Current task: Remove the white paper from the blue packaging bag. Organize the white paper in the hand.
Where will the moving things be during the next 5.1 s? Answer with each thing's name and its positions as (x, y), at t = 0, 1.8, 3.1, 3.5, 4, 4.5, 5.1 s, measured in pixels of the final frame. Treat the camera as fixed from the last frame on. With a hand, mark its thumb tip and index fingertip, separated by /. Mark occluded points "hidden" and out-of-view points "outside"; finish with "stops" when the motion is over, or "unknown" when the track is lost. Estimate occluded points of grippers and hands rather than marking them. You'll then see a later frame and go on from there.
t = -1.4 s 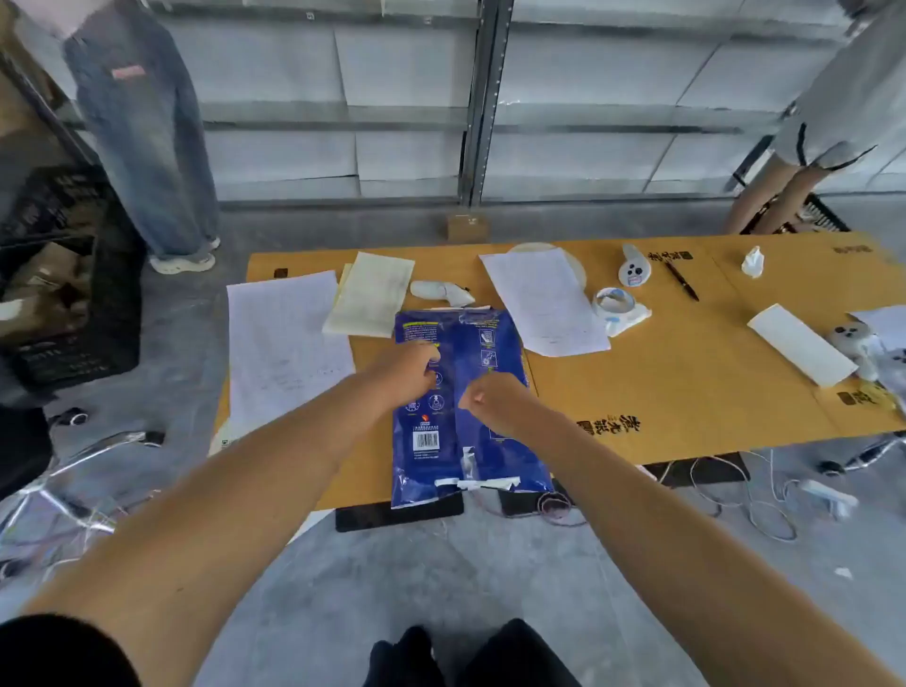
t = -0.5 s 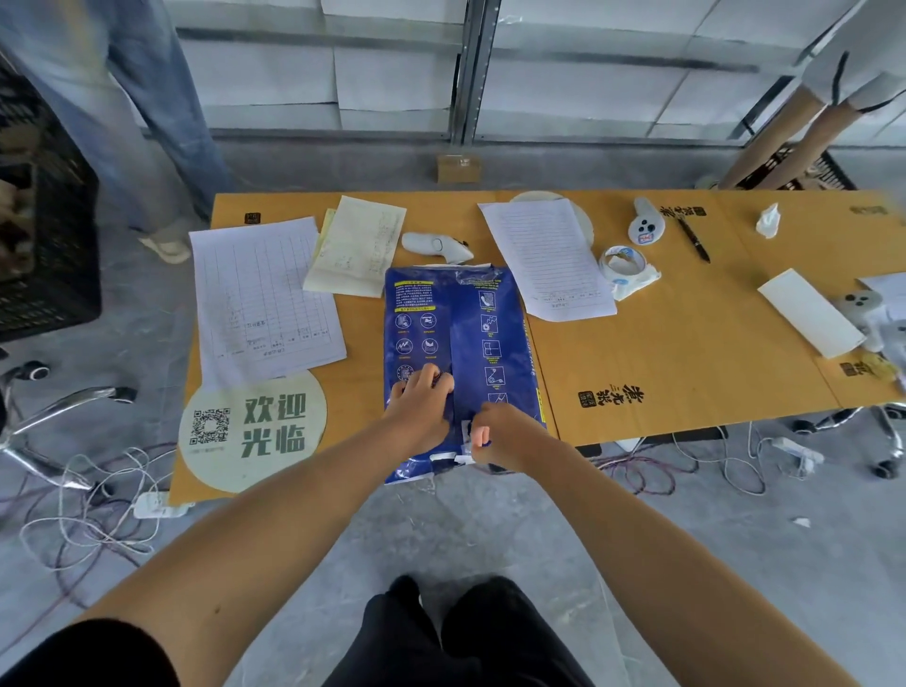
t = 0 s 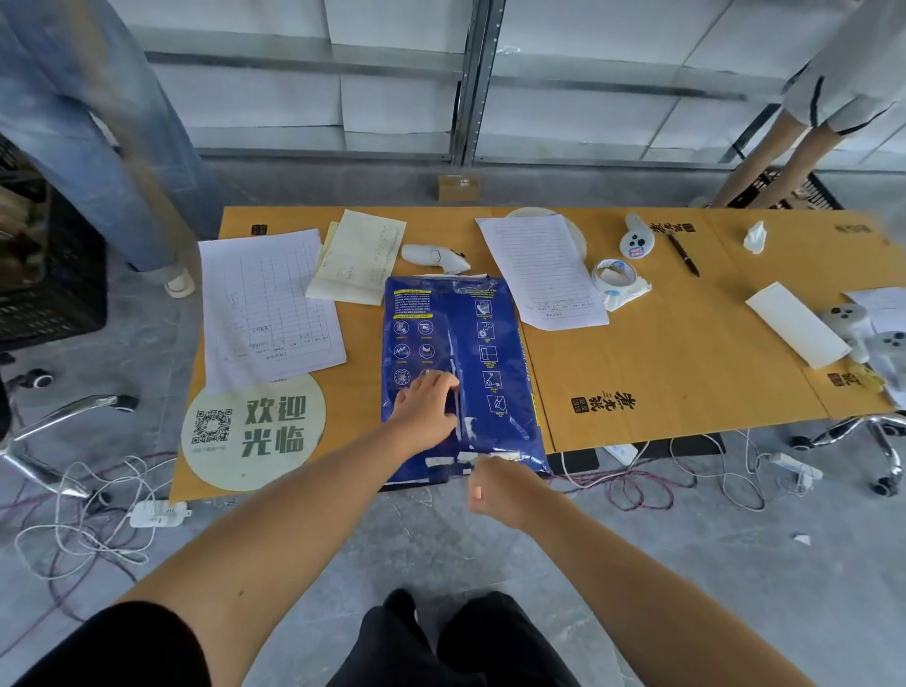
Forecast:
blue paper packaging bag: (460, 377) (457, 367) (456, 367) (458, 368) (457, 368) (450, 357) (450, 357)
stack of blank white paper: hidden (469, 411) (469, 411) (466, 411) (465, 410) (464, 411) (467, 435)
left hand: (451, 412)/(457, 382) (393, 420)/(401, 416) (391, 449)/(389, 450) (402, 441)/(394, 444) (400, 432)/(381, 437) (403, 442)/(392, 444) (399, 480)/(399, 491)
right hand: (476, 497)/(480, 499) (551, 435)/(547, 437) (530, 432)/(538, 435) (528, 423)/(534, 433) (525, 428)/(532, 433) (521, 438)/(534, 437) (523, 454)/(523, 455)

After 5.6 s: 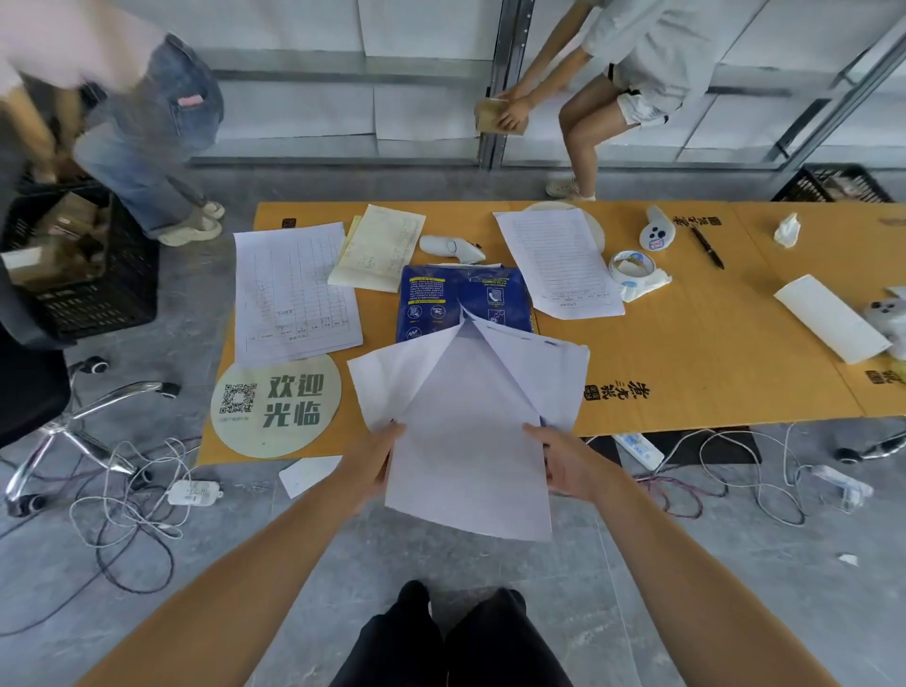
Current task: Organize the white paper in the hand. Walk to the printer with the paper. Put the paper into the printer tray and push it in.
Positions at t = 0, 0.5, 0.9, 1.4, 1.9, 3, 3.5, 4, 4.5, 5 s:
stack of blank white paper: (469, 439) (470, 451) (476, 491) (637, 656) outside hidden hidden hidden hidden hidden
left hand: (410, 427)/(408, 423) (413, 435)/(420, 428) (423, 495)/(423, 479) (551, 627)/(537, 570) outside/(750, 666) unknown
right hand: (519, 435)/(511, 440) (532, 444)/(526, 443) (550, 499)/(539, 495) (759, 658)/(736, 644) outside unknown

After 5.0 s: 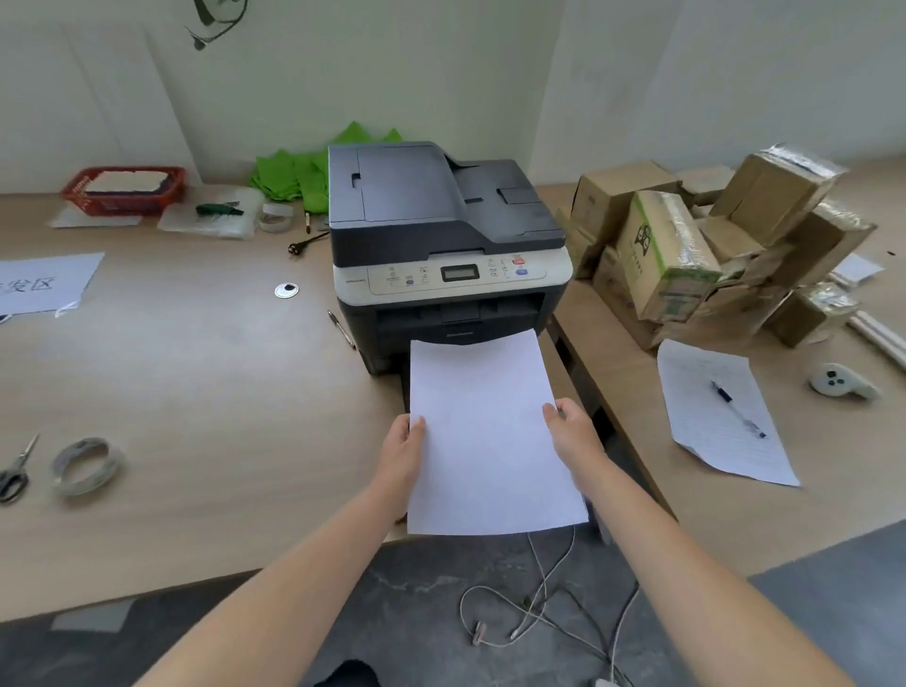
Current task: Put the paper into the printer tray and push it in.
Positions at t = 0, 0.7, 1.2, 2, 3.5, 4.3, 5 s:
stack of blank white paper: (488, 433) (475, 367) (495, 334) (481, 329) (492, 341) stops
left hand: (420, 417)/(430, 429) (423, 418)/(431, 429) (423, 385)/(433, 392) (430, 397)/(422, 382) (410, 426)/(413, 426) (415, 434)/(417, 426) (442, 486)/(421, 441)
right hand: (548, 402)/(541, 412) (526, 406)/(525, 410) (520, 378)/(518, 380) (509, 387)/(507, 371) (547, 405)/(535, 403) (540, 417)/(533, 410) (559, 454)/(538, 407)

